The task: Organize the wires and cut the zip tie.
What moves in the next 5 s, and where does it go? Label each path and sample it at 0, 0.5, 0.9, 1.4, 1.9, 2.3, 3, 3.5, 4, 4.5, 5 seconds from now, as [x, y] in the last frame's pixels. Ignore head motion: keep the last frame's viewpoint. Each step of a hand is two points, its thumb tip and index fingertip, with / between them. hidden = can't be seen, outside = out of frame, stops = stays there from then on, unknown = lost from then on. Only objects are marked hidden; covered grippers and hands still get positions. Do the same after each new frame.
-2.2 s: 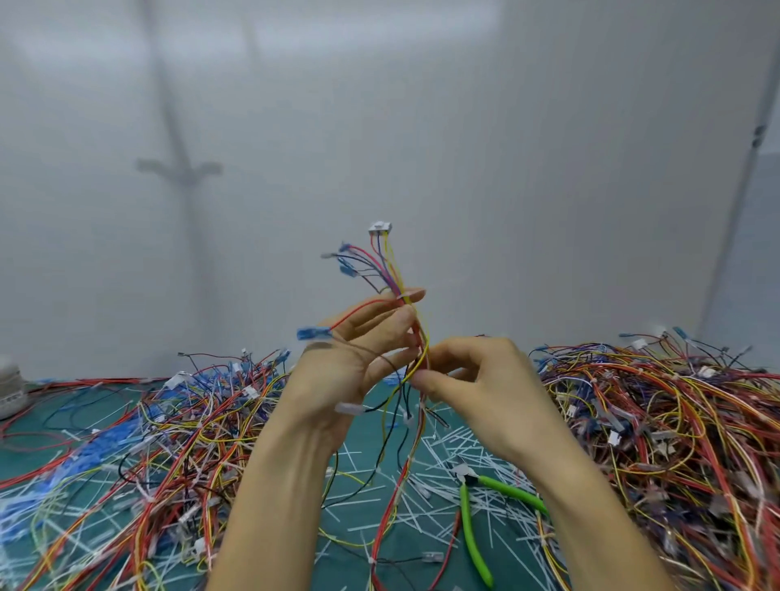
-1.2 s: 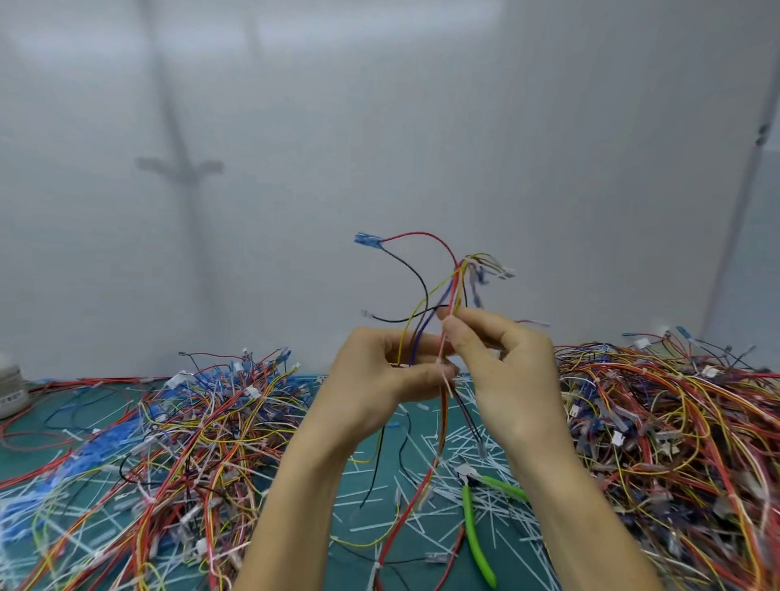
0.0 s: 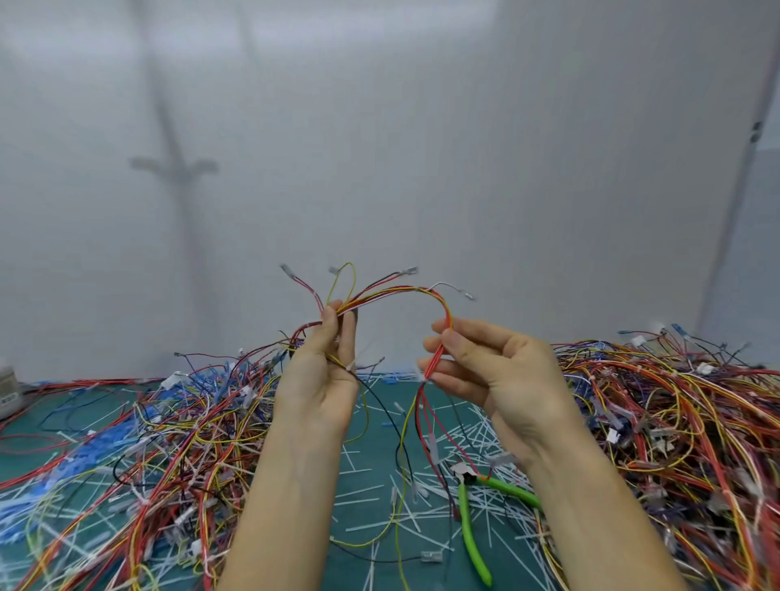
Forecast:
multicolored wire harness: [378, 296] [374, 315] [378, 333] [435, 340] [442, 338] [415, 340] [370, 333] [366, 329] [389, 340] [408, 350] [405, 343]
green-handled wire cutters: [475, 495] [475, 495] [475, 495] [475, 495] [475, 495] [475, 495] [475, 495] [460, 456] [490, 318] [502, 321] [455, 356]
left hand: [340, 307]/[348, 304] [346, 315]/[328, 291] [384, 352]/[408, 279] [405, 368]/[445, 349] [392, 345]/[421, 317] [420, 314]/[422, 311] [337, 294]/[353, 291] [339, 286]/[352, 284] [370, 299]/[384, 303] [392, 306]/[410, 308] [392, 303]/[405, 299]
right hand: [438, 336]/[434, 328] [455, 369]/[448, 357] [466, 307]/[449, 288] [440, 314]/[447, 311] [437, 336]/[443, 322] [406, 351]/[403, 334] [474, 435]/[466, 432] [470, 432]/[470, 427] [507, 305]/[513, 281] [434, 335]/[487, 328] [427, 344]/[432, 376]

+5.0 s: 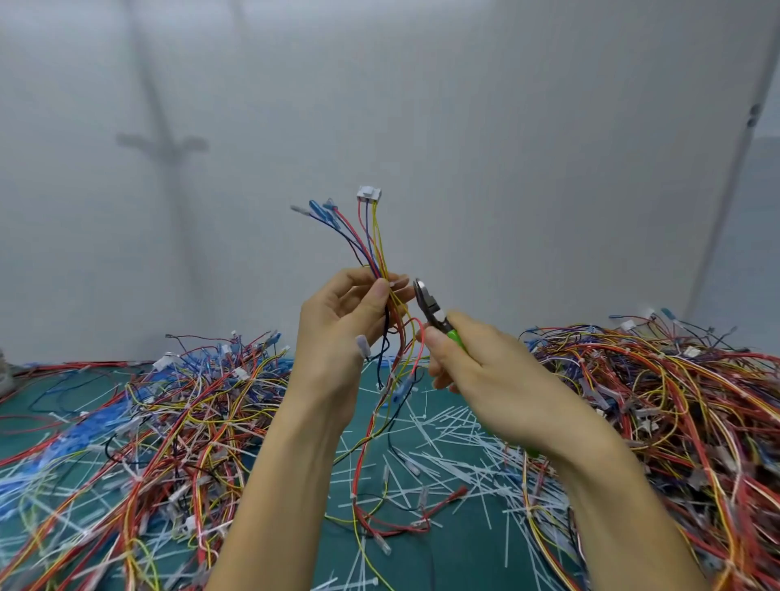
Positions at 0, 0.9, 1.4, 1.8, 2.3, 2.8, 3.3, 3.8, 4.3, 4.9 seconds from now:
multicolored wire harness: [397, 323] [410, 322] [416, 322] [419, 323] [410, 320] [419, 319] [423, 318] [425, 318] [389, 311] [405, 316]
green-handled wire cutters: [444, 327] [436, 316] [433, 310] [440, 310] [479, 308] [481, 301] [480, 301] [505, 290] [522, 297] [464, 315]
left hand: [384, 283]/[398, 279] [402, 285]/[416, 277] [407, 284]/[421, 276] [409, 286]/[425, 278] [410, 302]/[417, 277] [419, 304]/[429, 281] [424, 300]/[429, 267] [422, 324]/[409, 249] [382, 295]/[335, 234] [389, 299]/[352, 259]
right hand: [419, 323]/[423, 356] [429, 304]/[431, 364] [433, 300]/[427, 359] [434, 300]/[433, 364] [424, 291]/[439, 344] [435, 314]/[443, 340] [440, 306]/[440, 331] [460, 295]/[449, 311] [478, 317]/[471, 308] [428, 318]/[430, 332]

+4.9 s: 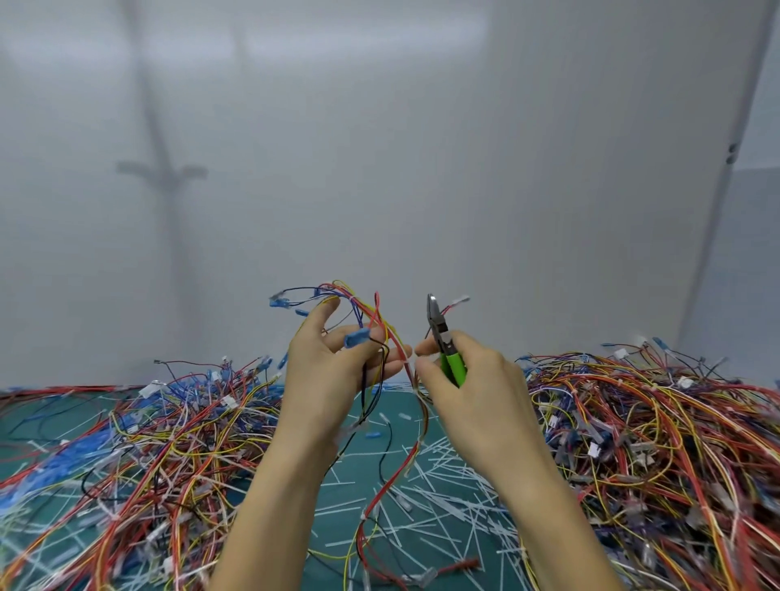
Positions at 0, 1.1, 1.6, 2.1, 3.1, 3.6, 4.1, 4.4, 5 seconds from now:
multicolored wire harness: [396, 347] [374, 329] [374, 329] [375, 330] [376, 332] [376, 339] [406, 340] [425, 335] [482, 313]
green-handled wire cutters: [450, 358] [424, 342] [412, 358] [413, 358] [410, 364] [457, 358] [457, 359] [479, 351] [542, 325]
left hand: [380, 330]/[344, 288] [394, 334]/[366, 304] [398, 332]/[371, 302] [399, 334]/[370, 310] [397, 340]/[371, 318] [388, 338]/[364, 314] [392, 378]/[401, 333] [382, 351]/[389, 328] [438, 412]/[441, 383]
right hand: [419, 349]/[421, 364] [426, 329]/[418, 386] [419, 344]/[420, 404] [418, 343]/[427, 402] [416, 345]/[425, 414] [400, 352]/[418, 370] [411, 362]/[431, 363] [439, 345]/[452, 373] [493, 306]/[492, 324]

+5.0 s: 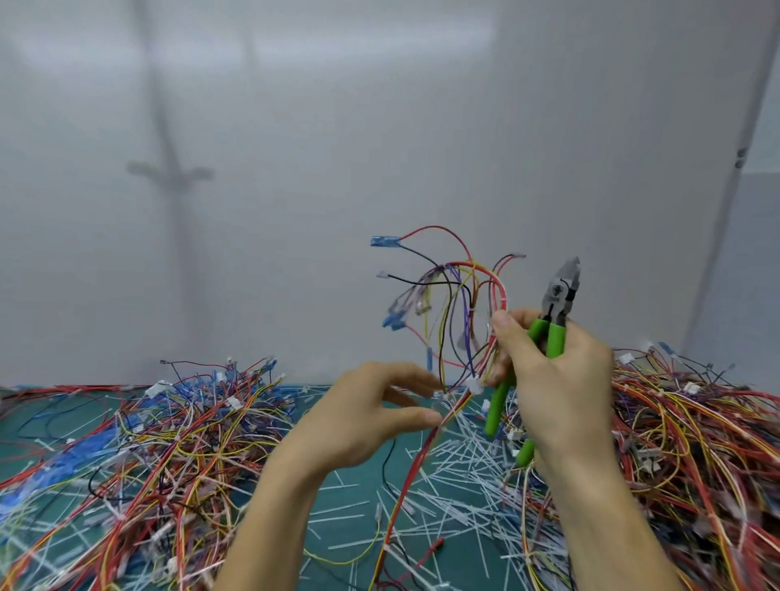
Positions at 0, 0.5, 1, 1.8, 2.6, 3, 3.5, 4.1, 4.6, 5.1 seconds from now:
multicolored wire harness: [487, 317] [483, 318] [444, 336] [396, 318] [399, 318] [402, 320] [359, 325] [399, 350] [407, 344] [385, 343]
green-handled wire cutters: [547, 329] [545, 329] [512, 335] [454, 358] [432, 340] [434, 342] [464, 339] [481, 338] [505, 338] [443, 349]
left hand: [443, 416]/[445, 387] [426, 383]/[419, 342] [458, 354]/[470, 351] [409, 314]/[419, 315] [411, 318]/[418, 322] [413, 320]/[418, 327] [361, 304]/[368, 313] [412, 314]/[412, 330] [438, 348]/[414, 296] [396, 331]/[381, 313]
right hand: [499, 310]/[498, 328] [489, 314]/[488, 328] [461, 329]/[454, 335] [457, 325]/[425, 375] [443, 339]/[442, 391] [447, 336]/[438, 393] [456, 319]/[437, 376] [435, 321]/[432, 344] [461, 319]/[448, 335] [443, 336]/[432, 400]

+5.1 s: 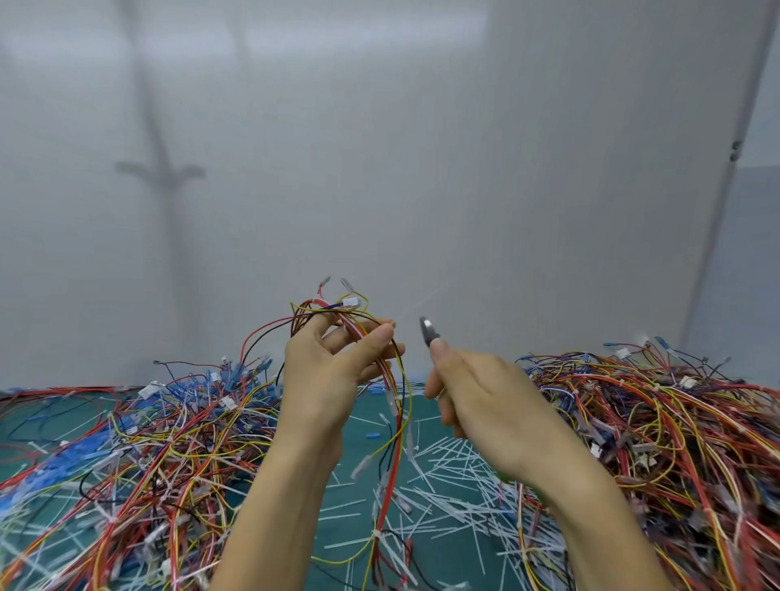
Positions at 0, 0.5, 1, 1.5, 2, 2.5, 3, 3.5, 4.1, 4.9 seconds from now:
multicolored wire harness: [378, 341] [379, 345] [373, 346] [377, 349] [368, 359] [393, 369] [382, 345] [379, 343] [383, 343] [388, 348]
green-handled wire cutters: [436, 346] [420, 355] [416, 358] [419, 359] [461, 373] [474, 346] [453, 360] [412, 365] stops
left hand: [389, 328]/[374, 311] [404, 337]/[389, 313] [399, 345]/[384, 315] [400, 347]/[389, 320] [370, 326]/[358, 310] [423, 390]/[391, 311] [395, 352]/[371, 301] [386, 348]/[344, 282] [395, 349]/[360, 294] [400, 357]/[373, 314]
right hand: [436, 333]/[426, 398] [418, 347]/[422, 404] [414, 349]/[420, 416] [416, 351]/[428, 425] [406, 364]/[436, 391] [438, 336]/[432, 356] [430, 328]/[424, 362] [415, 359]/[419, 422] [410, 355]/[419, 413] [414, 355]/[424, 421]

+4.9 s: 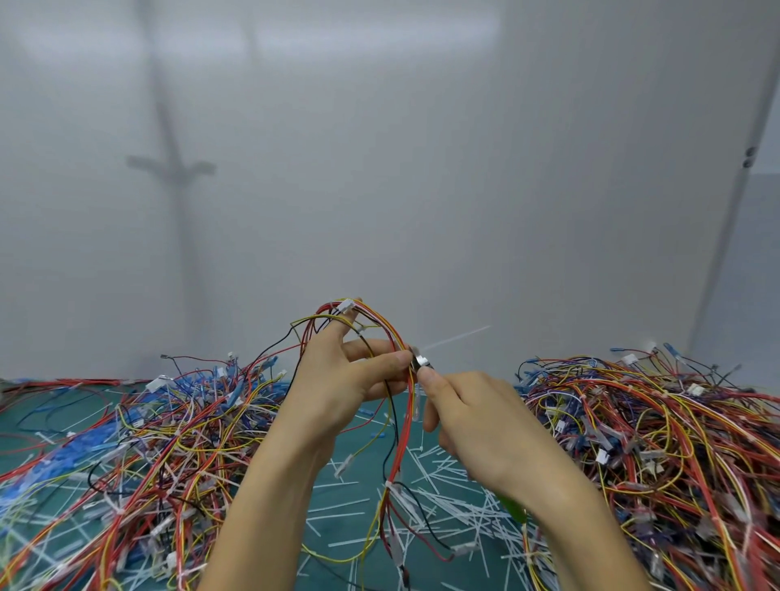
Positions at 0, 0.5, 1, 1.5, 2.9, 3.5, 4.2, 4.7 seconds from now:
multicolored wire harness: [397, 347] [386, 357] [424, 353] [418, 364] [413, 363] [365, 375] [369, 378] [423, 430]
green-handled wire cutters: [424, 369] [440, 391] [479, 350] [486, 351] [442, 358] [452, 418] [460, 517] [460, 517]
left hand: [410, 357]/[384, 313] [381, 327]/[357, 313] [419, 366]/[396, 319] [422, 358]/[419, 335] [426, 347]/[403, 325] [361, 366]/[393, 326] [355, 371]/[420, 317] [401, 443]/[457, 464]
right hand: [424, 356]/[432, 422] [376, 421]/[413, 421] [418, 355]/[431, 365] [426, 346]/[442, 363] [440, 345]/[444, 413] [450, 415]/[461, 429] [453, 419]/[455, 424] [432, 368]/[406, 388]

